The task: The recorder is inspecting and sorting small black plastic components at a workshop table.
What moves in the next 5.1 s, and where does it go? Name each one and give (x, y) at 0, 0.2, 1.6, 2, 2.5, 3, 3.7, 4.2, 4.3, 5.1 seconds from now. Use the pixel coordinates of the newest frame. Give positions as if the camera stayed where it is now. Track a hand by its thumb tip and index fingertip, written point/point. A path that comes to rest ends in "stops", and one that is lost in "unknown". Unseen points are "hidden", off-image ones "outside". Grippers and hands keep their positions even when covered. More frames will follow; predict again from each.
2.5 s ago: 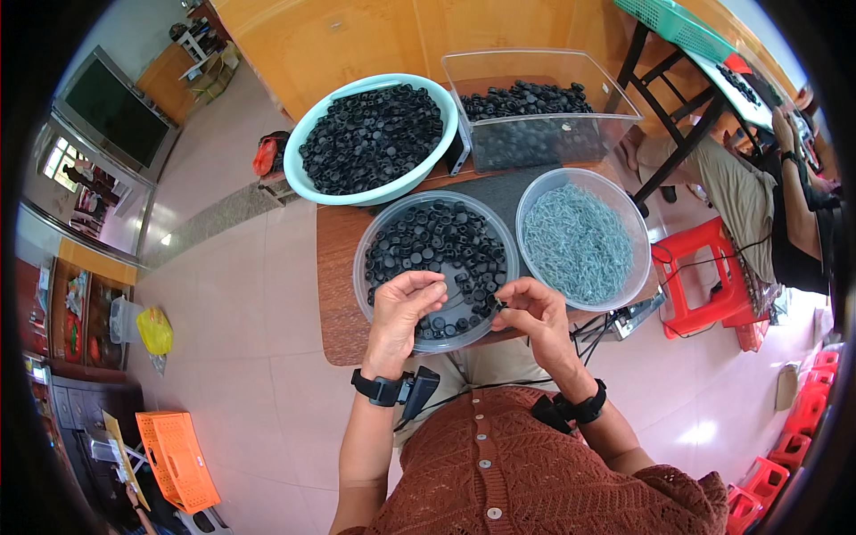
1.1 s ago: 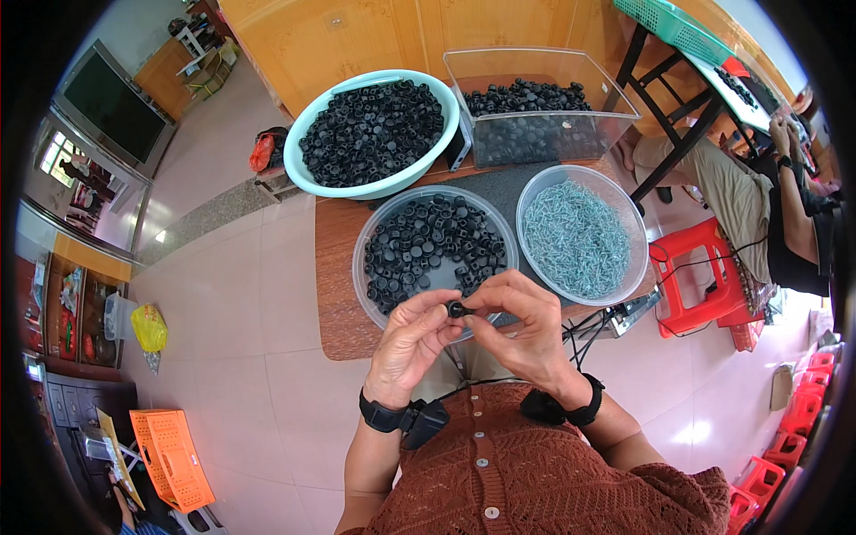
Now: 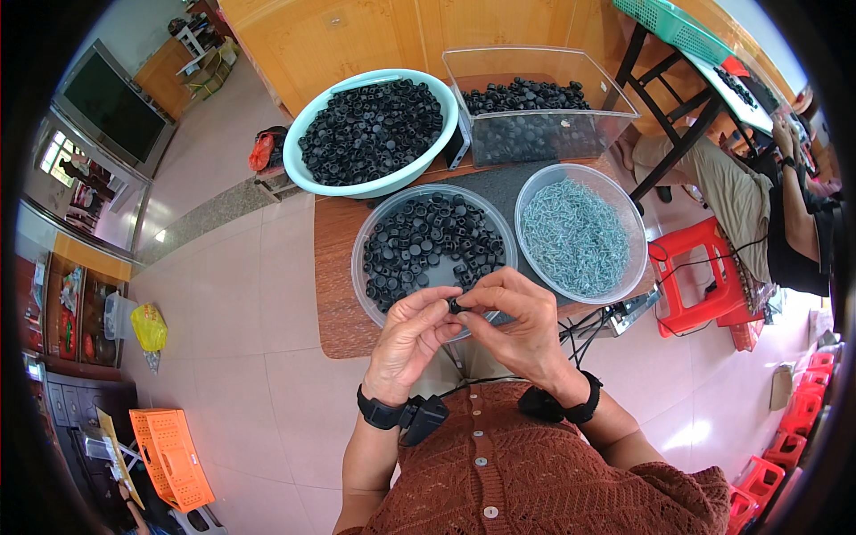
round black plastic cap: (452, 305) (452, 306) (453, 306) (453, 304) (453, 305) (454, 309) (454, 307) (462, 311) (462, 312) (472, 306)
left hand: (438, 303)/(453, 289) (438, 303)/(453, 288) (441, 303)/(457, 289) (440, 303)/(455, 289) (439, 303)/(458, 290) (441, 300)/(460, 293) (442, 303)/(459, 293) (452, 315)/(463, 295) (453, 320)/(463, 297) (461, 312)/(468, 289)
right hand: (470, 314)/(465, 298) (470, 315)/(467, 301) (468, 317)/(465, 303) (468, 317)/(465, 303) (467, 318)/(463, 304) (467, 320)/(462, 304) (471, 314)/(466, 299) (479, 320)/(478, 310) (480, 320)/(479, 311) (489, 314)/(489, 301)

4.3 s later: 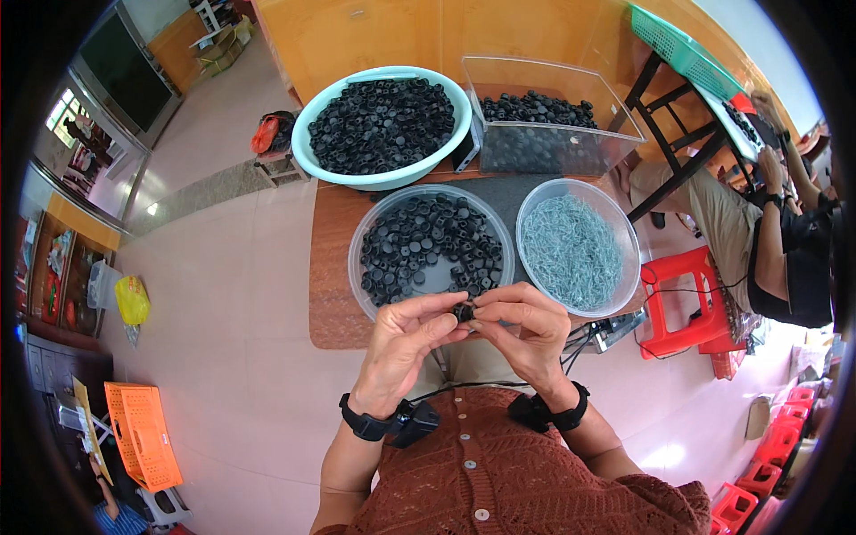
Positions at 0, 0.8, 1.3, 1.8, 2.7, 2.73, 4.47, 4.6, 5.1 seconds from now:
black plastic wheel piece with pin: (464, 312) (474, 306) (503, 298) (501, 300) (497, 303) (497, 303) hidden hidden (465, 316)
round black plastic cap: (460, 312) (470, 306) (499, 296) (497, 300) (493, 303) (493, 303) hidden hidden hidden
left hand: (451, 318)/(462, 297) (460, 311)/(468, 289) (487, 303)/(496, 278) (491, 307)/(501, 281) (485, 314)/(496, 291) (486, 312)/(496, 290) (464, 304)/(472, 285) (460, 306)/(467, 288) (459, 313)/(462, 292)
right hand: (477, 321)/(478, 311) (487, 316)/(488, 303) (509, 313)/(516, 306) (511, 317)/(515, 307) (506, 316)/(510, 308) (506, 315)/(510, 307) (477, 319)/(473, 298) (472, 321)/(466, 300) (467, 324)/(463, 306)

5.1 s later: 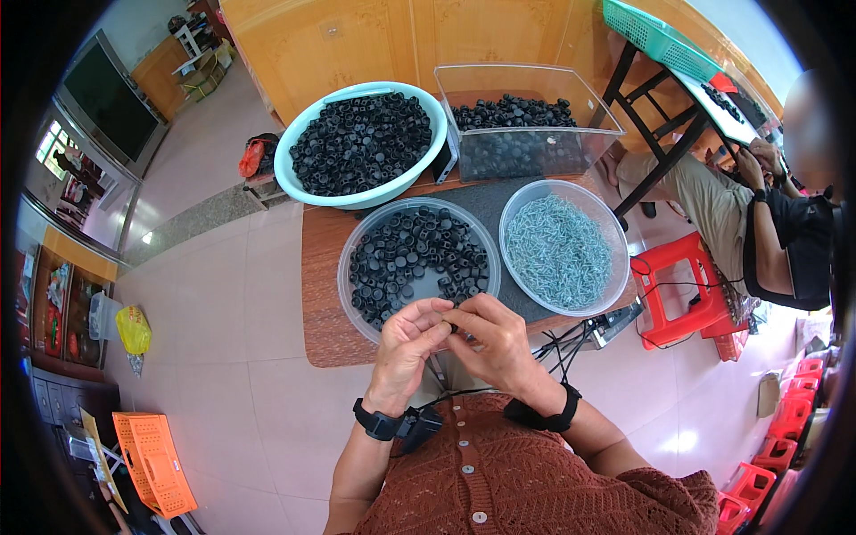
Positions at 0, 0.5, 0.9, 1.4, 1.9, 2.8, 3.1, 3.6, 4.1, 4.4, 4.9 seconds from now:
black plastic wheel piece with pin: (453, 326) (466, 305) hidden hidden hidden hidden hidden hidden hidden hidden hidden
small metal pin: hidden hidden hidden hidden hidden hidden hidden (542, 257) (551, 245) (472, 296) (446, 325)
left hand: (447, 324)/(449, 302) (436, 320)/(437, 297) (380, 324)/(387, 311) (388, 322)/(394, 312) (415, 321)/(423, 309) (415, 322)/(418, 313) (414, 323)/(416, 314) (419, 323)/(423, 309) (421, 322)/(426, 307) (425, 323)/(431, 307) (432, 329)/(435, 315)
right hand: (456, 334)/(451, 317) (472, 315)/(469, 296) (558, 113)/(564, 80) (445, 306)/(445, 297) (433, 336)/(432, 317) (548, 258)/(551, 255) (555, 250)/(557, 246) (541, 249)/(539, 248) (558, 235)/(556, 235) (484, 296)/(482, 288) (456, 327)/(453, 319)

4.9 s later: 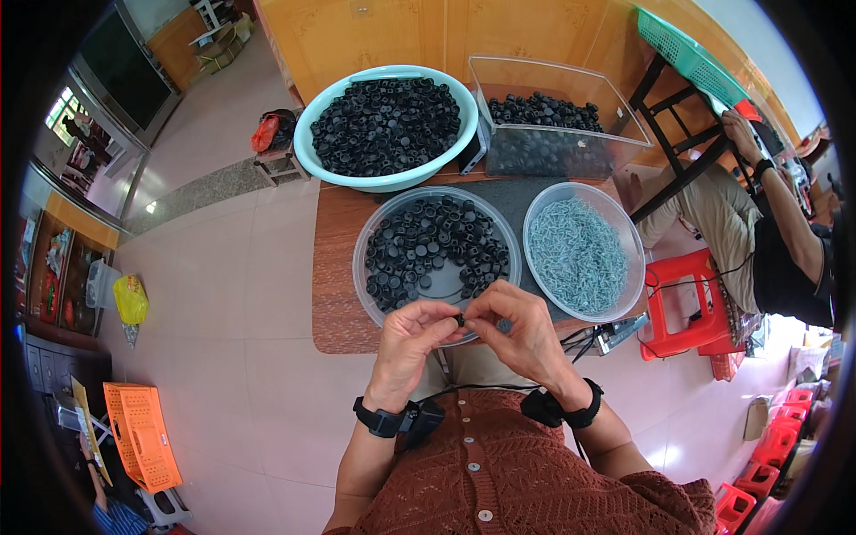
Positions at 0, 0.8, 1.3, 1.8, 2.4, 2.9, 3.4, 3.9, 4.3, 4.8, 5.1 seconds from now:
small black plastic wheel piece: (459, 320) (473, 331) (486, 283) (512, 293) (513, 300) (513, 303) hidden hidden hidden (473, 294) (476, 294)
small metal pin: (465, 320) (478, 299) (487, 285) (513, 290) (515, 298) hidden hidden hidden hidden hidden hidden
left hand: (450, 322)/(454, 309) (463, 332)/(466, 321) (455, 294)/(455, 279) (460, 324)/(460, 315) (464, 333)/(468, 323) (443, 304)/(453, 292) (441, 288)/(451, 276) (463, 294)/(462, 283) (461, 285)/(463, 271) (435, 287)/(454, 266) (439, 286)/(458, 265)
right hand: (476, 323)/(474, 314) (474, 347)/(484, 335) (488, 298)/(485, 271) (510, 301)/(509, 282) (512, 307)/(508, 291) (512, 308)/(509, 294) (491, 300)/(489, 286) (493, 293)/(492, 277) (499, 292)/(499, 276) (480, 303)/(479, 273) (478, 303)/(480, 285)

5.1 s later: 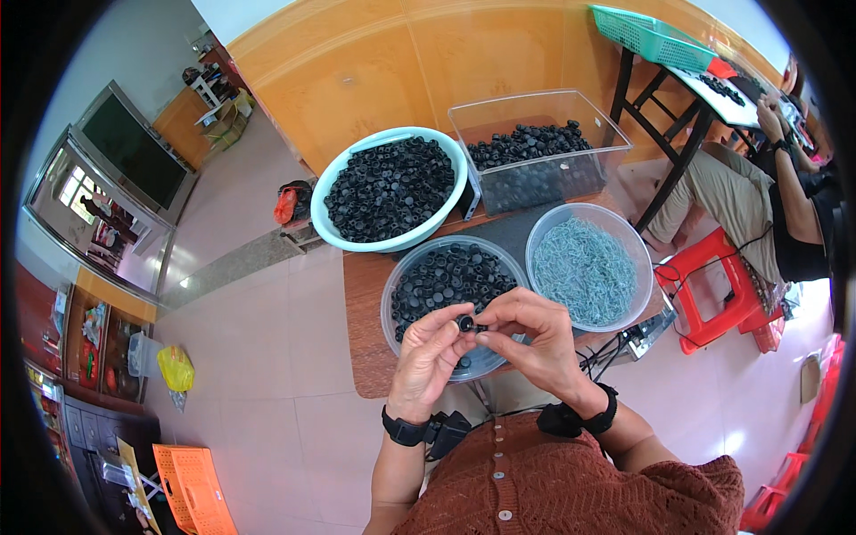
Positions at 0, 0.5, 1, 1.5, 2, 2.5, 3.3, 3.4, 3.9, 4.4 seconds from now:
round black plastic cap: (464, 324) (469, 320) (472, 326) (471, 333) stops
left hand: (450, 326)/(464, 305) (453, 324)/(466, 304) (464, 334)/(469, 310) (463, 342)/(468, 317) (463, 342)/(472, 319) (463, 341)/(468, 318) (465, 345)/(467, 324) (466, 345)/(467, 324) (463, 340)/(470, 320) (468, 345)/(471, 325)

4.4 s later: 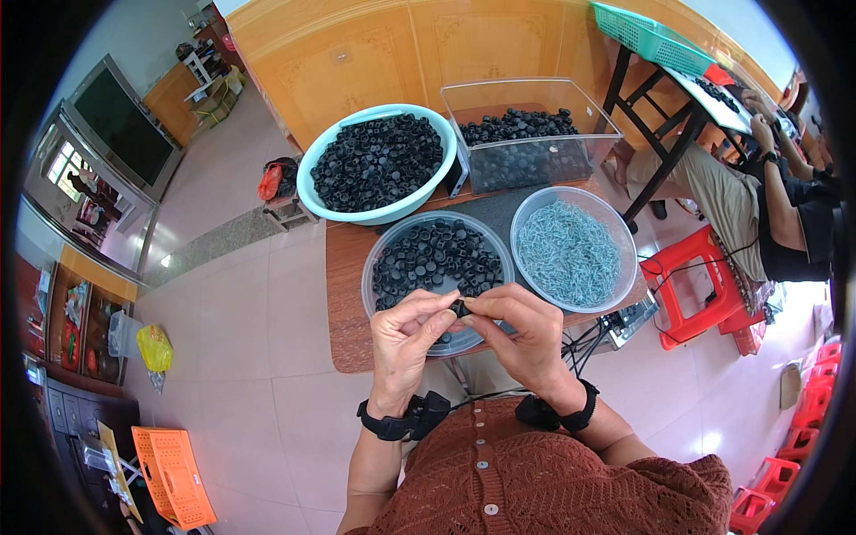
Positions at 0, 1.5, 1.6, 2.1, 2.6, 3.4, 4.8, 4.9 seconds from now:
small black plastic wheel piece: (461, 308) (462, 315) (462, 314) (463, 322) hidden hidden (462, 325) (463, 324)
round black plastic cap: (457, 308) (458, 314) (458, 313) hidden hidden hidden (457, 325) (459, 323)
left hand: (451, 315)/(454, 295) (451, 316)/(459, 303) (452, 315)/(461, 303) (458, 321)/(462, 309) (452, 320)/(455, 310) (445, 328)/(445, 316) (442, 323)/(462, 322) (444, 322)/(463, 320)
right hand: (472, 318)/(471, 302) (466, 329)/(468, 305) (465, 327)/(466, 305) (468, 332)/(460, 312) (463, 328)/(453, 313) (455, 331)/(441, 312) (458, 341)/(453, 309) (463, 336)/(461, 306)

